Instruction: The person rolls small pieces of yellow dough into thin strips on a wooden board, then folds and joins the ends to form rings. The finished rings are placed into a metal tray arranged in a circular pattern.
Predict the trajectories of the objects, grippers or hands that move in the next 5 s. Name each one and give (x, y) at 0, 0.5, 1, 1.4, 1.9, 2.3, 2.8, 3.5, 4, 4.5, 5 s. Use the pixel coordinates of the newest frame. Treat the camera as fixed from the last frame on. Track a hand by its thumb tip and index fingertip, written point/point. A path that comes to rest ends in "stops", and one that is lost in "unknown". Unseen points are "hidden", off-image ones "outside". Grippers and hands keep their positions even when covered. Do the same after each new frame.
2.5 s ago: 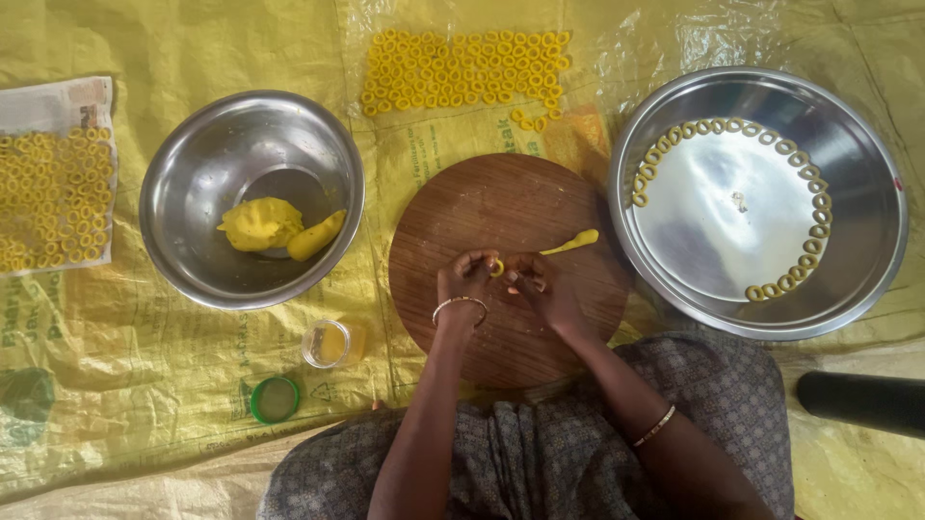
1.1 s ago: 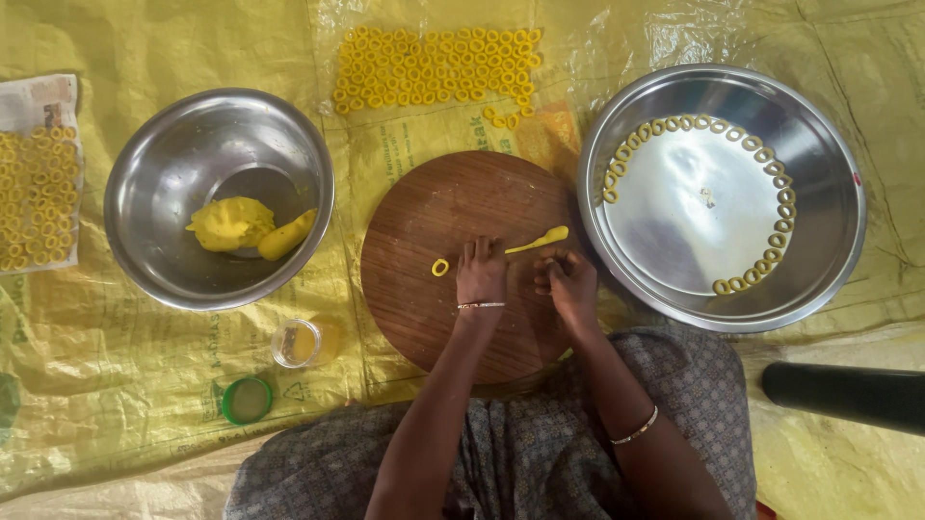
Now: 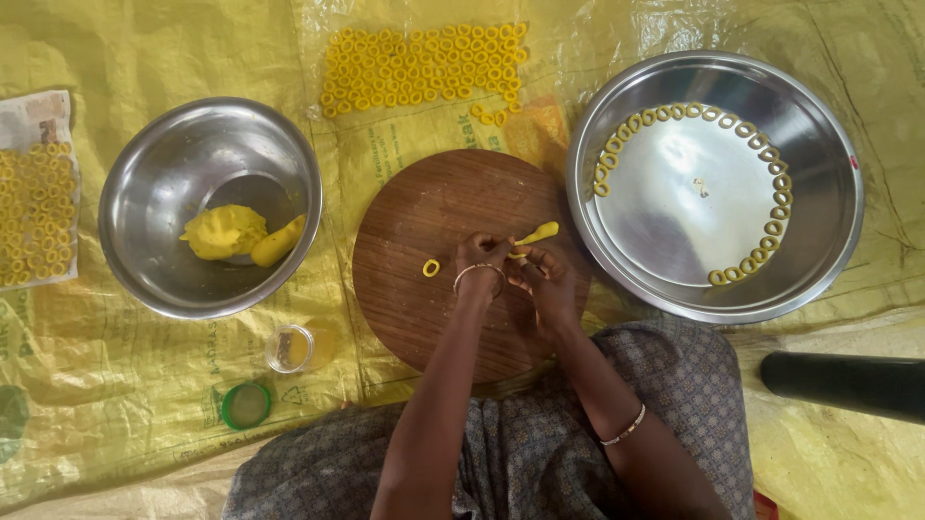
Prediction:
yellow dough ring: hidden hidden (514, 252) (516, 249) (507, 249) (487, 263) (484, 272) (483, 267) (517, 245) (616, 213) (612, 206)
left hand: (512, 238)/(502, 242) (513, 243)/(511, 241) (513, 238)/(511, 240) (513, 246)/(511, 241) (505, 248)/(503, 235) (484, 256)/(486, 248) (479, 266)/(483, 261) (476, 262)/(483, 257) (482, 261)/(475, 243) (492, 261)/(484, 250) (498, 258)/(490, 246)
right hand: (521, 260)/(513, 252) (523, 252)/(527, 246) (523, 252)/(523, 244) (540, 250)/(533, 235) (521, 258)/(518, 244) (517, 264)/(518, 248) (494, 272)/(490, 264) (498, 268)/(493, 266) (531, 243)/(535, 241) (628, 211)/(625, 211) (630, 205)/(627, 201)

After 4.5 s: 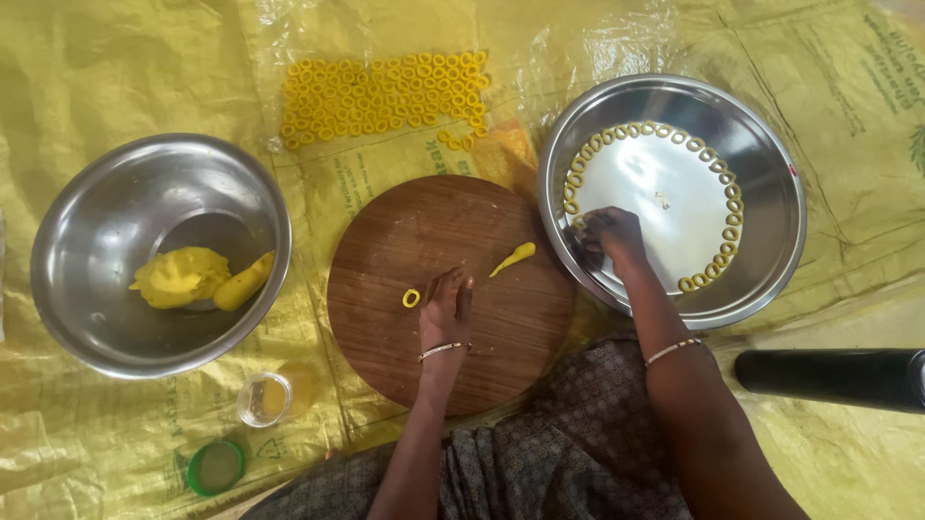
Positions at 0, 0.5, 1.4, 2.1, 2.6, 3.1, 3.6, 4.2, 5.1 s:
yellow dough ring: (410, 298) (410, 298) (410, 298) (423, 279) (459, 276) (463, 275) (607, 224) (589, 233) (582, 232)
left hand: (469, 280)/(459, 270) (474, 277)/(465, 266) (391, 296)/(391, 285) (415, 279)/(411, 269) (449, 278)/(447, 269) (454, 277)/(453, 262) (451, 278)/(453, 265) (454, 278)/(452, 266) (378, 307)/(378, 290)
right hand: (588, 221)/(585, 221) (591, 216)/(587, 212) (591, 223)/(585, 216) (490, 281)/(475, 266) (475, 278)/(464, 278) (477, 272)/(470, 271) (610, 222)/(612, 221) (601, 233)/(599, 231) (522, 263)/(511, 247)

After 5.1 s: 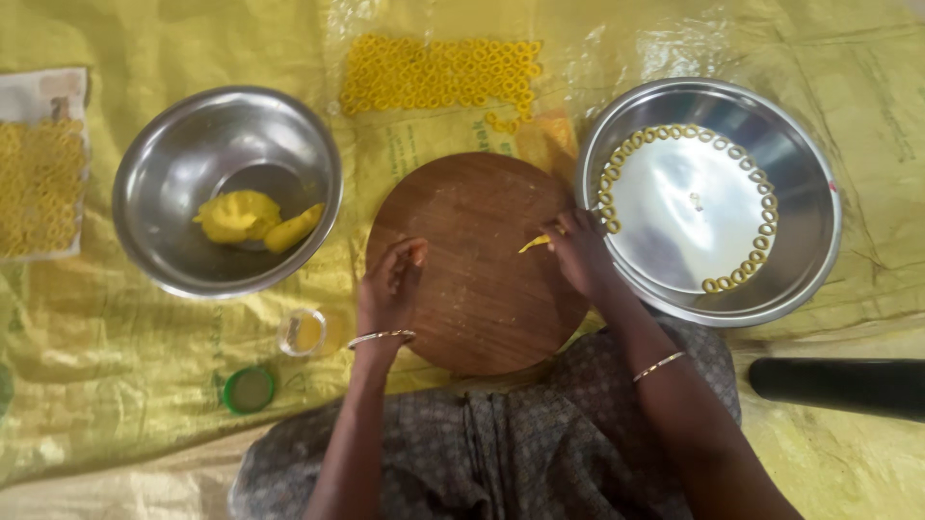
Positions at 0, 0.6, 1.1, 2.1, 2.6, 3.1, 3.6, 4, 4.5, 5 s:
yellow dough strip: (539, 241) (451, 267) (445, 256) (455, 251) (465, 252) (467, 254) (472, 254) (478, 264) stops
left hand: (419, 261)/(420, 247) (399, 254)/(400, 244) (398, 249)/(402, 239) (404, 250)/(409, 238) stops
right hand: (552, 244)/(544, 227) (463, 289)/(464, 252) (438, 280)/(441, 239) (450, 270)/(456, 229) (456, 282)/(463, 238) (462, 281)/(469, 238) (467, 285)/(474, 241) (478, 303)/(487, 261) (479, 306)/(490, 259) (482, 304)/(496, 254)

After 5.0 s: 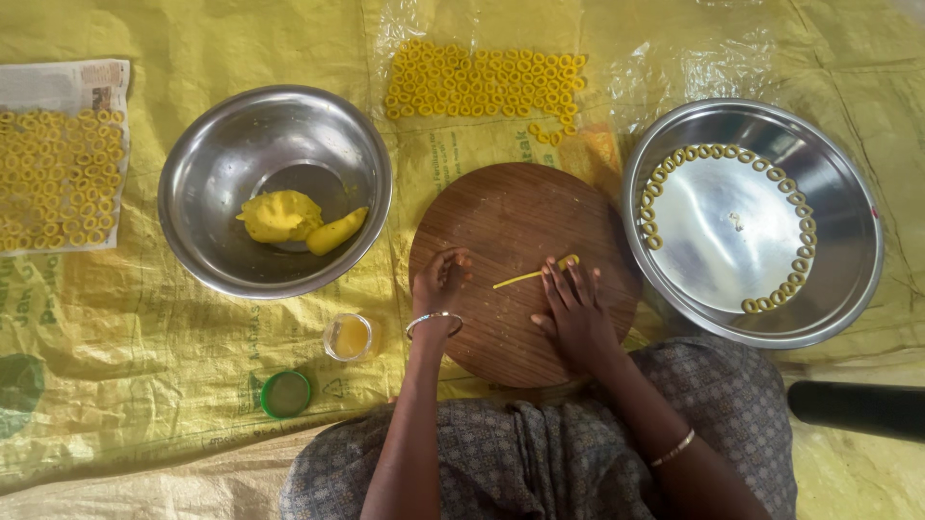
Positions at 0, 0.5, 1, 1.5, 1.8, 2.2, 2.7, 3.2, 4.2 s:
yellow dough strip: (538, 273) (539, 271) (540, 268) (540, 265) (540, 261) (543, 269) (541, 261) (545, 266) (548, 256)
right hand: (531, 317)/(546, 268) (535, 311)/(549, 264) (542, 304)/(555, 258) (543, 298)/(557, 251) (540, 285)/(556, 238) (548, 305)/(565, 258) (562, 286)/(566, 246) (555, 302)/(565, 256) (561, 294)/(578, 247)

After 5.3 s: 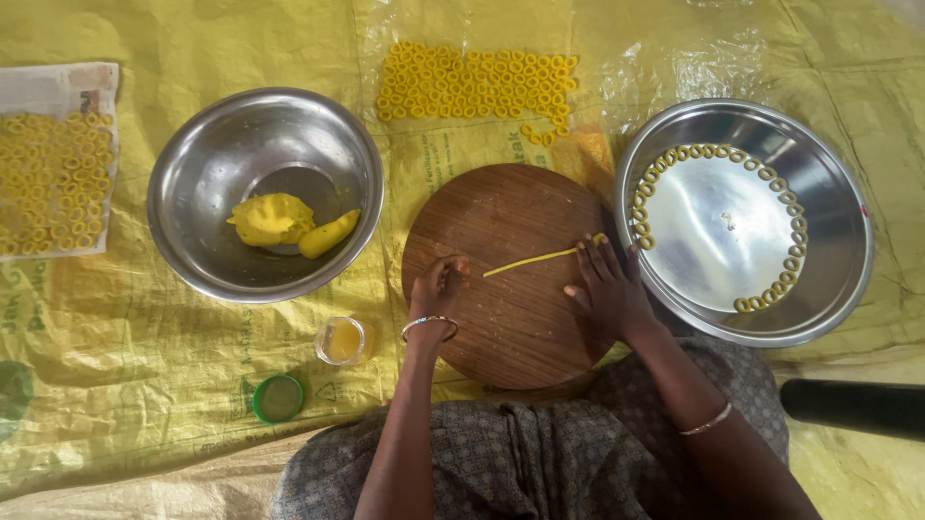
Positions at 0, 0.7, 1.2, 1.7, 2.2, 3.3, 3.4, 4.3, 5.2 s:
yellow dough strip: (546, 256) (541, 242) (538, 239) (540, 236) (551, 242) (559, 237) (559, 237) (569, 236) (584, 234)
yellow dough ring: hidden hidden hidden hidden hidden hidden hidden (519, 265) (485, 280)
left hand: (460, 264)/(465, 258) (462, 267)/(465, 261) (458, 266)/(463, 259) (460, 273)/(459, 262) (487, 263)/(484, 247) (512, 249)/(505, 254) (514, 252)/(505, 250) (517, 259)/(512, 256) (483, 273)/(481, 267)
right hand: (569, 285)/(582, 240) (561, 271)/(578, 224) (561, 269)/(581, 222) (577, 251)/(581, 213) (552, 280)/(546, 264) (534, 266)/(524, 259) (533, 264)/(528, 255) (539, 263)/(531, 250) (525, 278)/(526, 265)

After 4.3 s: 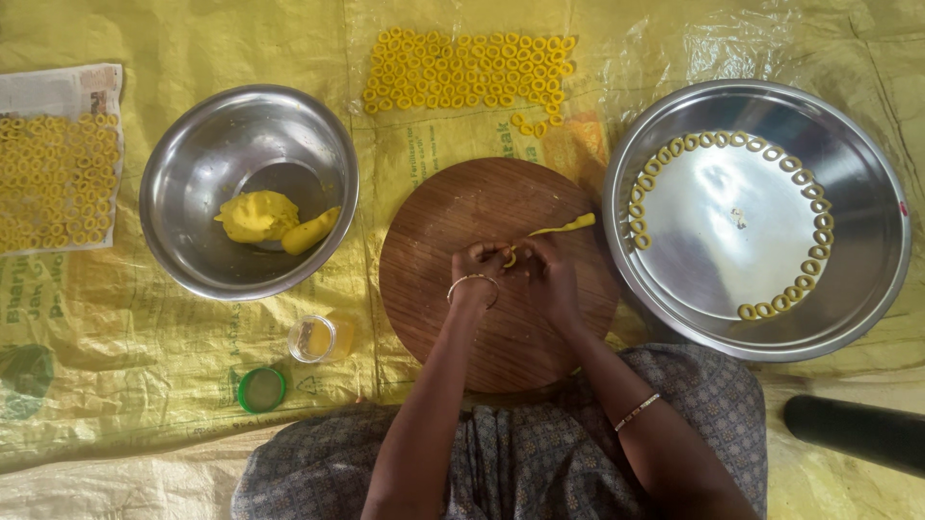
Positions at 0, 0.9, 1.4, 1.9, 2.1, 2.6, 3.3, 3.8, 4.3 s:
yellow dough strip: (558, 228) (564, 229) (550, 233) (550, 233) (555, 230) (555, 226) (559, 224) (569, 221) (577, 219)
yellow dough ring: (509, 257) (473, 272) (467, 272) (460, 272) stops
left hand: (509, 250)/(507, 246) (472, 264)/(471, 258) (464, 268)/(467, 263) (494, 264)/(493, 252) (518, 257)/(515, 245) (528, 235)/(525, 239) (533, 231)/(521, 239) (539, 235)/(537, 230) (540, 230)/(540, 227)
right hand: (528, 256)/(519, 242) (508, 272)/(509, 259) (549, 254)/(542, 245) (553, 257)/(550, 249) (559, 258)/(553, 251) (534, 265)/(539, 249) (550, 255)/(543, 249) (559, 238)/(555, 236) (554, 236)/(553, 231)

